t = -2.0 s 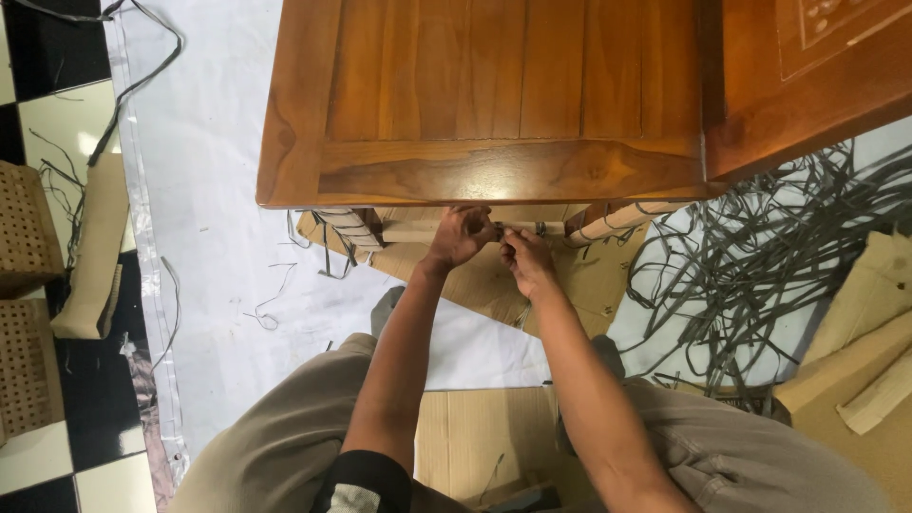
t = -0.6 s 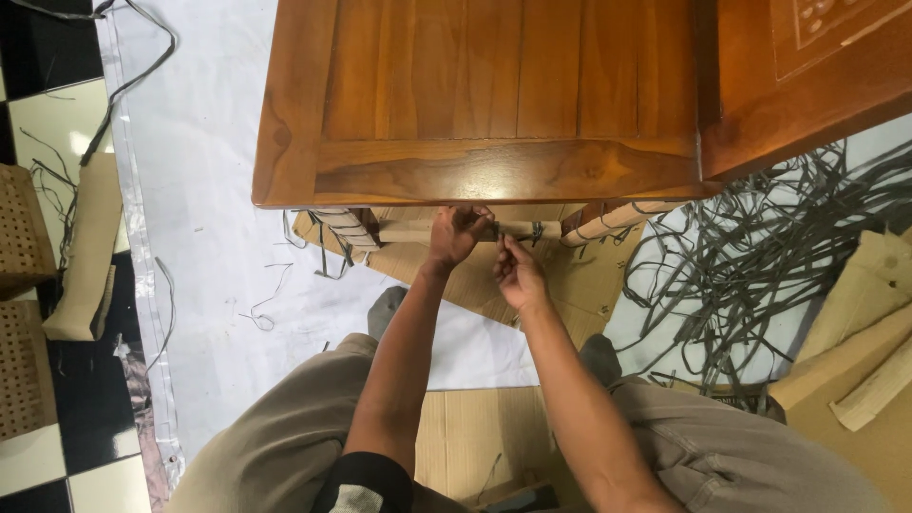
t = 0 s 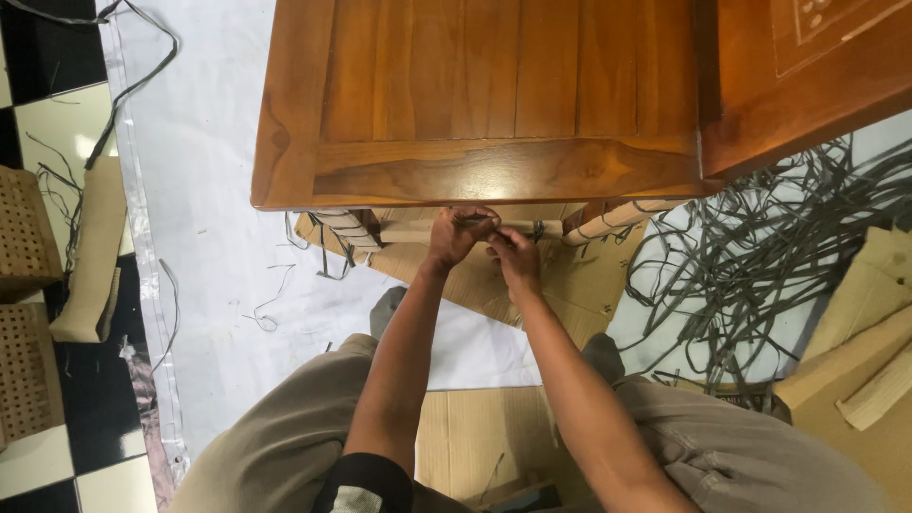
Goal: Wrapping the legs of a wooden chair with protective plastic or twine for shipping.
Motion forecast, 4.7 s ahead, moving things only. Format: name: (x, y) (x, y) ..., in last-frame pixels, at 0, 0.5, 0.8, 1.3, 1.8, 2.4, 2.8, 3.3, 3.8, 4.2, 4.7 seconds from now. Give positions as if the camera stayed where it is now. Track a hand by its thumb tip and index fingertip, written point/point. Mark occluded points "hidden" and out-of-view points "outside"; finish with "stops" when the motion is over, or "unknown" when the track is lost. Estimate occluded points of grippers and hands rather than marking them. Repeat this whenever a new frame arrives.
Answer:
dark plastic twine piece: (493, 228) (499, 223) (500, 227) (494, 225) (493, 225) (494, 226) (493, 224) (490, 231) (487, 235) (485, 233) (472, 233)
left hand: (500, 224)/(498, 223) (495, 231)/(492, 225) (494, 231)/(491, 227) (497, 229)/(492, 226) (493, 231)/(491, 227) (492, 226)/(487, 230) (494, 224)/(488, 230) (484, 219)/(480, 219) (484, 219)/(479, 218) (487, 228)/(476, 212) (554, 291)/(548, 282)
right hand: (488, 236)/(489, 232) (496, 230)/(497, 231) (499, 231)/(506, 231) (496, 233)/(494, 223) (495, 236)/(496, 231) (495, 232)/(499, 233) (489, 233)/(494, 229) (490, 248)/(493, 244) (491, 260)/(492, 258) (505, 280)/(510, 277) (578, 312)/(578, 307)

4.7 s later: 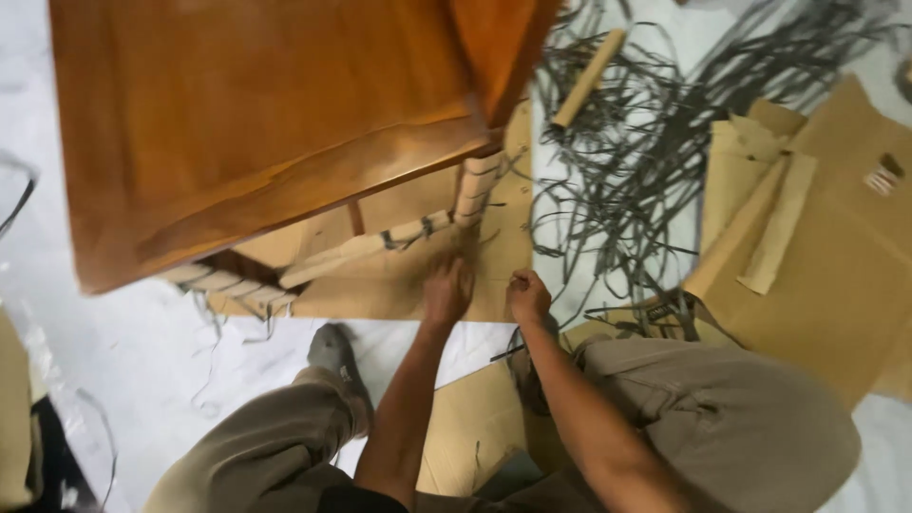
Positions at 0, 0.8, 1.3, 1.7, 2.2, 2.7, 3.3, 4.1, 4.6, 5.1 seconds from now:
dark plastic twine piece: hidden hidden hidden (556, 259) (560, 257) (536, 294) (455, 338) (407, 298) (411, 305) (392, 273)
left hand: (475, 268)/(467, 262) (519, 309)/(520, 301) (537, 278)/(540, 254) (556, 257)/(553, 234) (549, 259)/(559, 246) (535, 301)/(537, 294) (433, 336)/(436, 323) (385, 287)/(388, 294) (367, 267)/(356, 241) (379, 256)/(366, 242)
right hand: (514, 279)/(513, 274) (542, 302)/(540, 297) (563, 310)/(559, 306) (559, 311)/(555, 308) (554, 306)/(551, 306) (562, 270)/(551, 267) (485, 281)/(477, 279) (415, 297)/(416, 299) (414, 305)/(416, 308) (389, 258)/(388, 260)

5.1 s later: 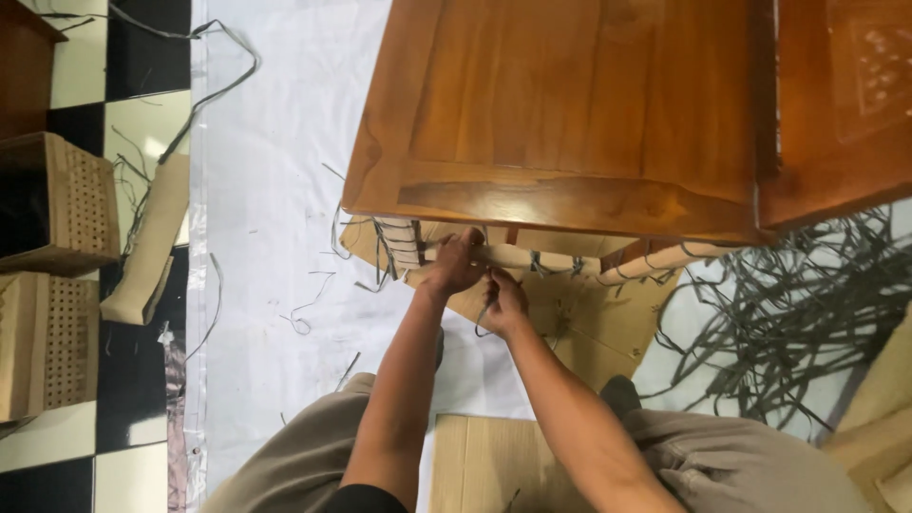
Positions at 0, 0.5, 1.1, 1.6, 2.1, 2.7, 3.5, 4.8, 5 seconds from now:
dark plastic twine piece: (489, 285) (488, 276) (483, 249) (486, 238) (487, 236) (484, 244) (483, 253) (484, 255) (495, 250)
left hand: (486, 263)/(480, 244) (489, 238)/(489, 236) (485, 240)/(489, 242) (493, 245)/(490, 244) (484, 241)/(482, 242) (489, 246)/(483, 242) (483, 244)/(482, 241) (490, 253)/(491, 249) (493, 253)/(490, 249)
right hand: (493, 269)/(491, 271) (489, 263)/(494, 262) (486, 269)/(485, 281) (495, 223)/(493, 237) (518, 214)/(501, 222) (496, 270)/(490, 271) (476, 270)/(475, 275) (494, 255)/(487, 248) (494, 252)/(504, 248)

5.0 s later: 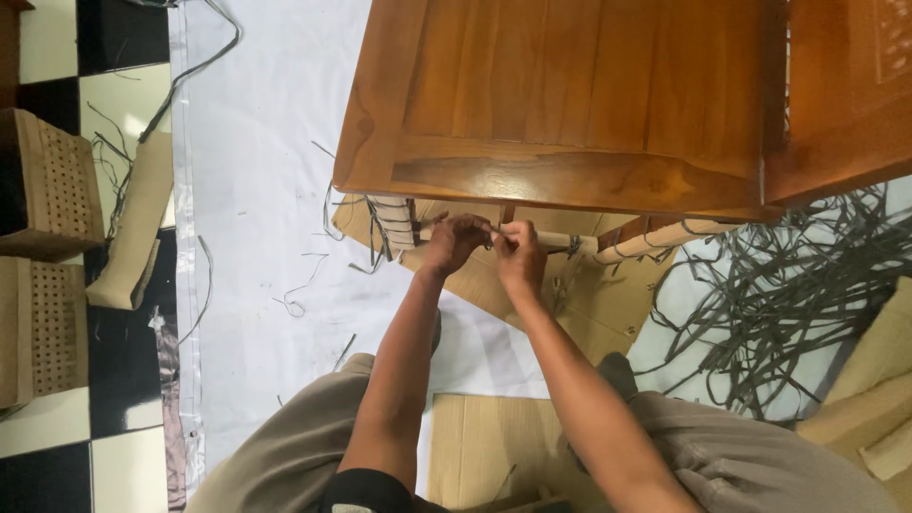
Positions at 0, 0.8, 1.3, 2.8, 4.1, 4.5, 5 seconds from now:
right hand: (493, 236)/(503, 231) (495, 234)/(495, 238) (492, 232)/(494, 237) (493, 228)/(496, 231) (488, 233)/(494, 228) (488, 235)/(484, 227) (492, 237)/(488, 233)

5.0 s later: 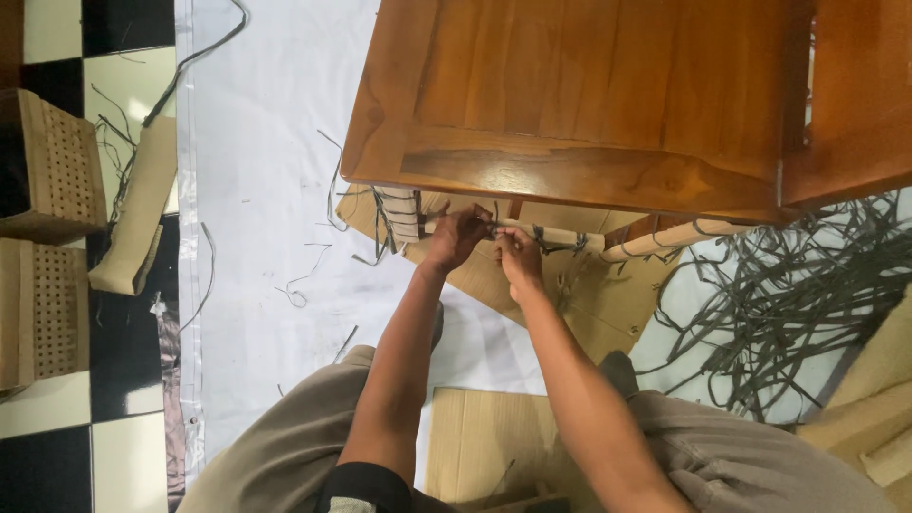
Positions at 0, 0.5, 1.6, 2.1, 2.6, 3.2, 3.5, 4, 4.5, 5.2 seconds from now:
dark plastic twine piece: hidden hidden hidden hidden hidden (680, 294) (680, 294) (660, 304) (559, 317) (497, 296)
left hand: (491, 229)/(490, 222) (488, 231)/(492, 226) (485, 216)/(482, 221) (485, 217)/(480, 220) (495, 234)/(481, 210) (568, 370)/(577, 362) (562, 376)/(570, 370) (565, 357)/(573, 352) (541, 318)/(536, 310) (470, 292)/(469, 288)
right hand: (500, 237)/(496, 233) (498, 233)/(501, 235) (489, 252)/(489, 248) (488, 266)/(487, 261) (517, 322)/(514, 320) (631, 339)/(632, 335) (655, 332)/(658, 318) (627, 330)/(628, 317) (539, 338)/(540, 326) (497, 291)/(496, 294)

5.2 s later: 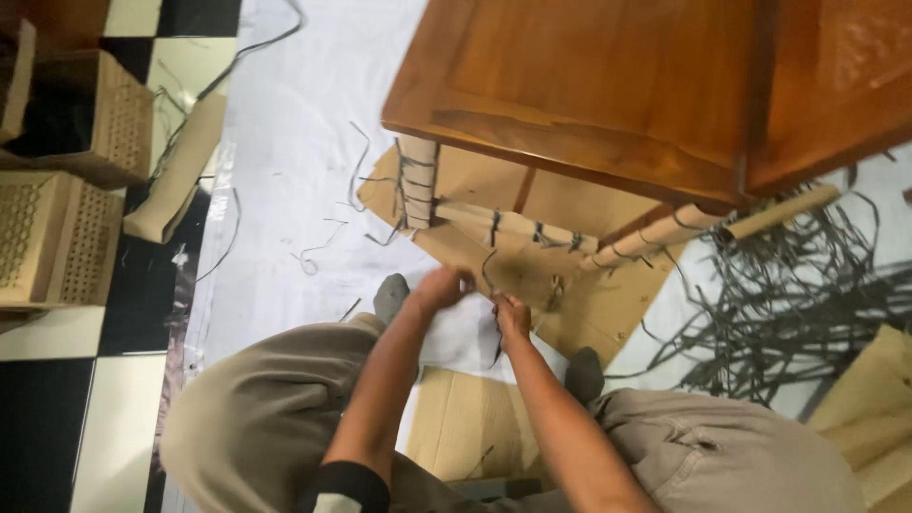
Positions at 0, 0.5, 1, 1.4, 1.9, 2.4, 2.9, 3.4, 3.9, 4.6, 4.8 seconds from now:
dark plastic twine piece: (494, 296) (475, 298) (465, 272) (463, 273) (452, 267) (458, 245) (455, 240) (461, 221) (460, 213) (468, 221) (470, 237)
left hand: (469, 288)/(469, 286) (464, 231)/(466, 206) (471, 224)/(463, 227) (467, 230)/(461, 233) (458, 220)/(463, 216) (453, 227)/(454, 220) (454, 224)/(456, 222) (455, 224)/(457, 217) (457, 221)/(456, 222) stops
right hand: (496, 292)/(495, 296) (474, 269)/(470, 276) (465, 247)/(474, 253) (460, 256)/(461, 255) (454, 262)/(450, 255) (460, 248)/(463, 250) (458, 255)/(454, 247) (473, 226)/(468, 219) (467, 195)/(468, 192) (467, 258)/(468, 252) (452, 267)/(457, 267)

